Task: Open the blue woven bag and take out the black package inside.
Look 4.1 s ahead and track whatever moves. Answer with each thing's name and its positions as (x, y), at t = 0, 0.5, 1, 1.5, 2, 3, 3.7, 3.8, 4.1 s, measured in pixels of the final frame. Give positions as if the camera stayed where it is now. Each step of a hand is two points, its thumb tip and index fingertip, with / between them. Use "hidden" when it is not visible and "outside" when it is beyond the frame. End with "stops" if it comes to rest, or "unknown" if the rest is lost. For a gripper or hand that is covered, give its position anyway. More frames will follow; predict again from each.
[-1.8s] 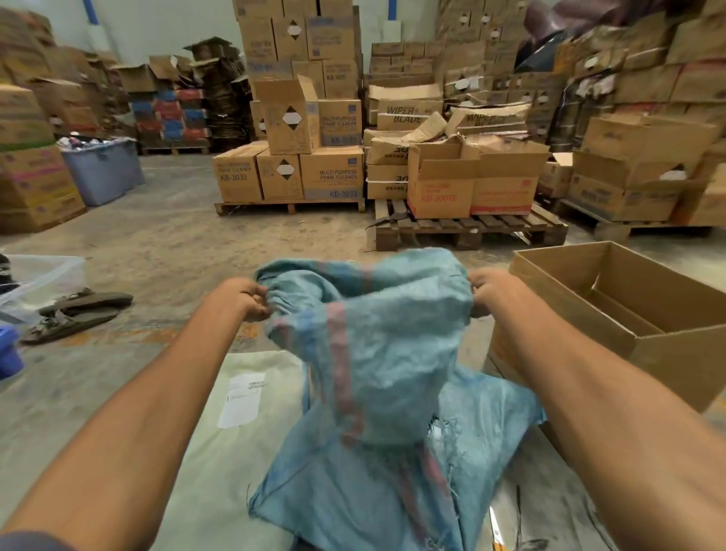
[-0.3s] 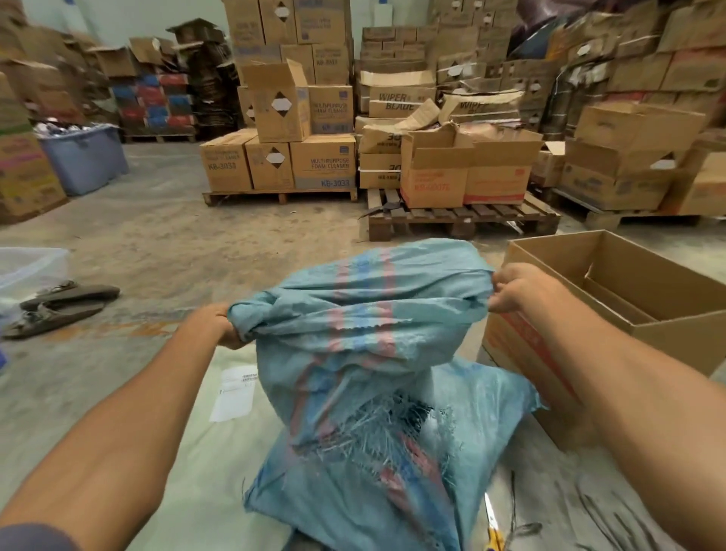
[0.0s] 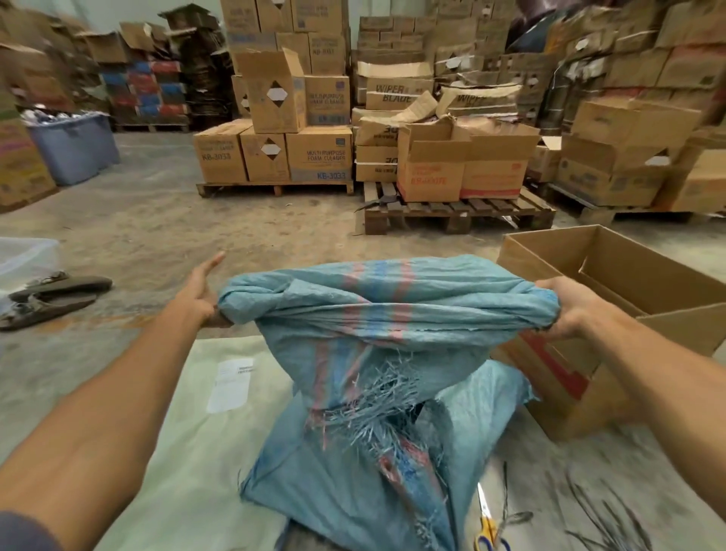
blue woven bag: (383, 392) (379, 395) (380, 384) (382, 396) (379, 386) (382, 407) (384, 399) stops
left hand: (242, 259)/(257, 285) (243, 296)/(241, 285) (239, 293)/(251, 290) (264, 318)/(243, 297) (270, 291)/(265, 296) (270, 325)/(223, 300) (258, 342)/(257, 338) (264, 340)/(263, 345) (288, 323)/(280, 344)
right hand: (522, 293)/(504, 291) (508, 289)/(505, 284) (493, 292)/(476, 290) (473, 304)/(478, 317) (483, 293)/(481, 296) (489, 322)/(516, 313) (480, 311)/(481, 314) (520, 325)/(509, 323) (488, 285)/(478, 305)

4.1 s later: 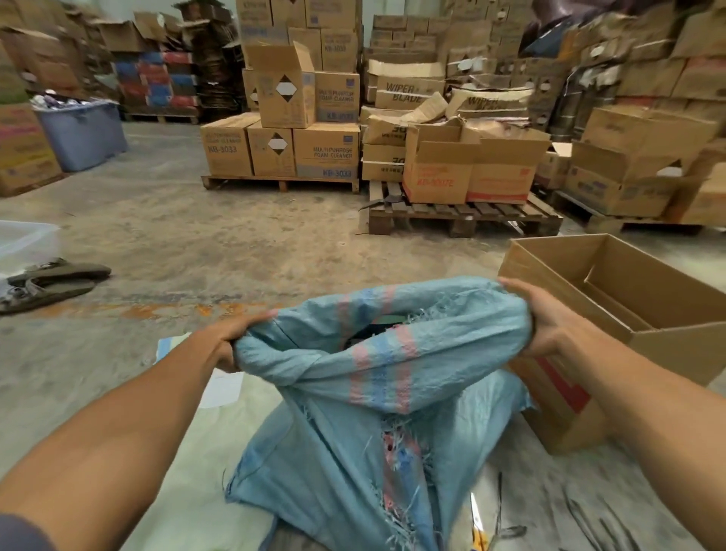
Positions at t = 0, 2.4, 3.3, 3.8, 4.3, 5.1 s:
blue woven bag: (380, 403) (387, 424) hidden hidden (410, 346) (413, 404)
left hand: (283, 319)/(275, 341) (264, 367)/(275, 363) unknown
right hand: (492, 291)/(480, 311) (521, 357)/(507, 358) unknown

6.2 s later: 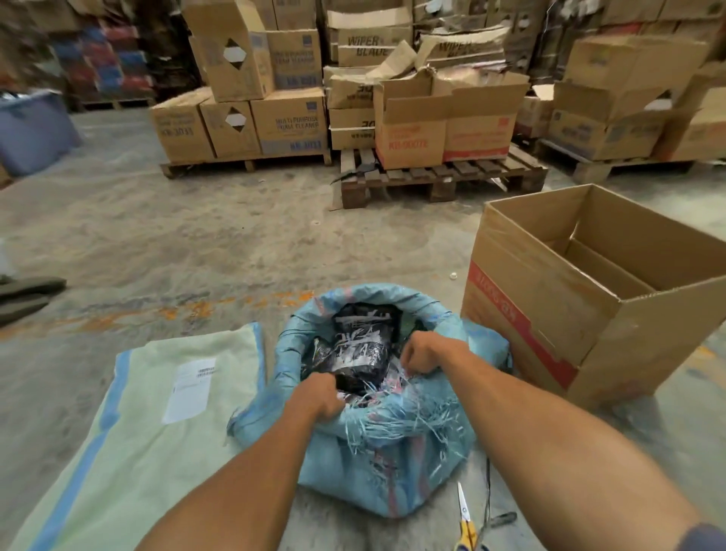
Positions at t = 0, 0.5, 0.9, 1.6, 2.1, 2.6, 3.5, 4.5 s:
blue woven bag: (374, 409) (384, 398) stops
black package with orange sticker: hidden hidden hidden (330, 390) (297, 341) outside outside outside
black taped package: (363, 343) (363, 343) (360, 342) (353, 344) (366, 245) (286, 489) outside outside
small black wrapped package: hidden hidden hidden hidden (359, 395) hidden hidden (332, 385)
left hand: (340, 400)/(331, 400) (340, 403)/(334, 384) (336, 408)/(350, 391) (329, 406)/(329, 380) (252, 297)/(227, 326) outside outside (342, 412)/(323, 369)
right hand: (410, 369)/(406, 363) (413, 341)/(413, 345) (363, 336)/(379, 339) (349, 346)/(375, 321) (377, 252)/(384, 231) (283, 529)/(286, 480) (288, 461)/(281, 462) (405, 342)/(402, 340)

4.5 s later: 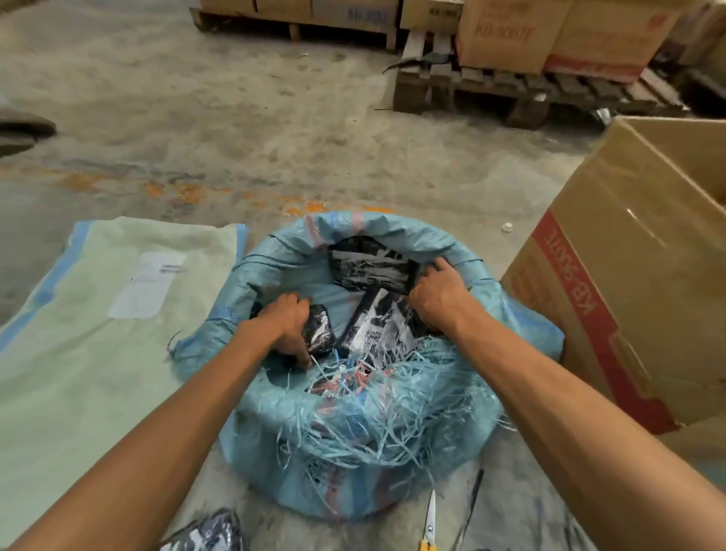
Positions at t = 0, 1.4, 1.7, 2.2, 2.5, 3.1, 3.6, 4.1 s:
small black wrapped package: (304, 332) outside outside outside outside stops
black taped package: (429, 304) outside outside outside outside stops
black package with white shipping label: hidden hidden hidden hidden hidden hidden (346, 377) (324, 401)
black taped package: (380, 327) (380, 327) (380, 327) (380, 327) (380, 327) (380, 327) (371, 327) (362, 325)
left hand: (314, 363)/(306, 304) outside outside outside outside (346, 362)/(328, 366) (310, 381)/(320, 366) (293, 415)/(315, 409)
right hand: (418, 300)/(415, 295) (114, 531)/(168, 500) (149, 535)/(195, 527) outside (182, 376)/(210, 371) (405, 315)/(421, 312) (378, 338)/(408, 309) (354, 353)/(390, 294)

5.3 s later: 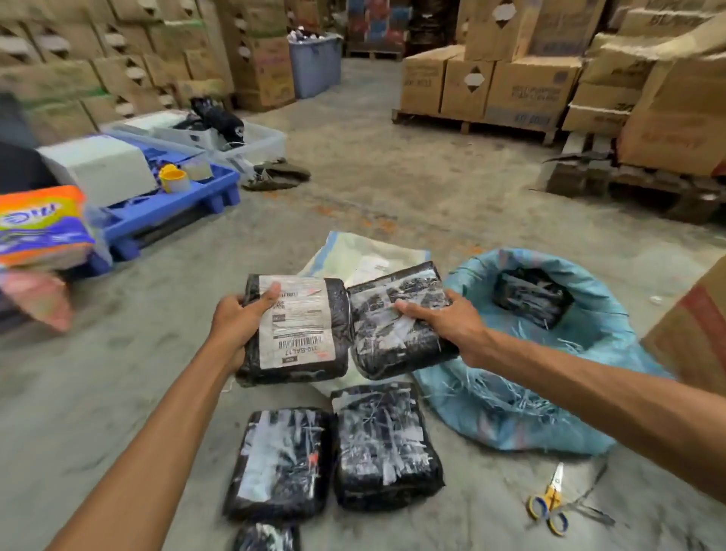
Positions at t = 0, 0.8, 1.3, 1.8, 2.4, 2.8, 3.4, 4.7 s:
black package with white shipping label: (295, 328) (268, 462) (287, 440) stops
black taped package: (400, 320) (381, 422) stops
small black wrapped package: hidden hidden hidden hidden (432, 323) (459, 299) (290, 345) outside
black taped package: (531, 295) (531, 295) (531, 295) (526, 291) (513, 301) (512, 293) (417, 297) (380, 390)
left hand: (282, 290)/(277, 308) (270, 410)/(238, 412) (494, 316)/(489, 307) (471, 319)/(464, 307) (433, 322)/(441, 301) (481, 290)/(458, 289) (302, 318)/(293, 335) (333, 361)/(291, 370)
right hand: (393, 307)/(417, 299) (380, 389)/(420, 387) (540, 303)/(540, 289) (524, 289)/(528, 273) (529, 303)/(523, 276) (512, 299)/(525, 277) (423, 288)/(429, 278) (480, 294)/(494, 293)

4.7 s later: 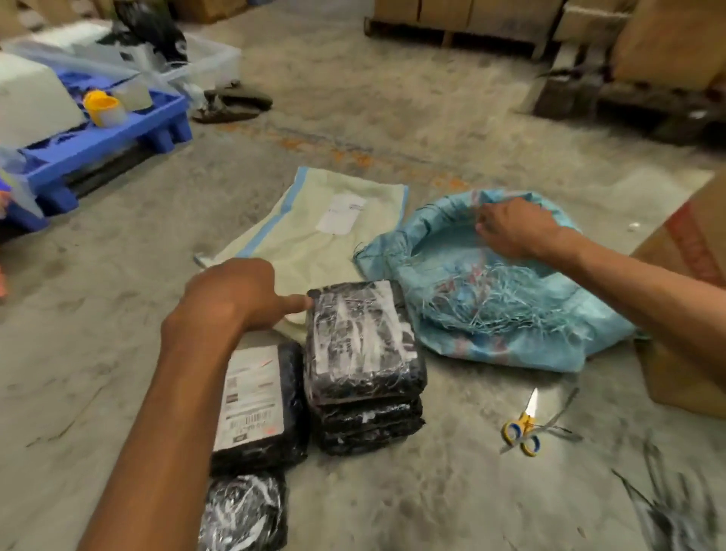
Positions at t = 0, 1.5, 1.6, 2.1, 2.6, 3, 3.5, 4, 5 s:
black cylindrical package with white label: hidden (543, 318) (545, 319) (531, 281) (419, 157) (254, 193) (213, 401) (324, 472) (313, 509)
black cylindrical package with white label: hidden hidden hidden (577, 272) (505, 127) (347, 177) (292, 420) (387, 484) (376, 495)
left hand: (313, 299)/(267, 310) (510, 330)/(531, 295) (508, 329)/(533, 296) (523, 318)/(493, 280) (437, 175)/(389, 166) (293, 205)/(239, 185) (270, 435)/(233, 360) (353, 515)/(312, 455) (225, 275)/(228, 256)
right hand: (474, 218)/(489, 217) (589, 321)/(585, 317) (594, 320)/(592, 322) (558, 282)/(579, 247) (491, 128)/(513, 120) (334, 193)/(359, 150) (302, 457)/(323, 357) (384, 523)/(390, 434) (305, 315)/(303, 302)

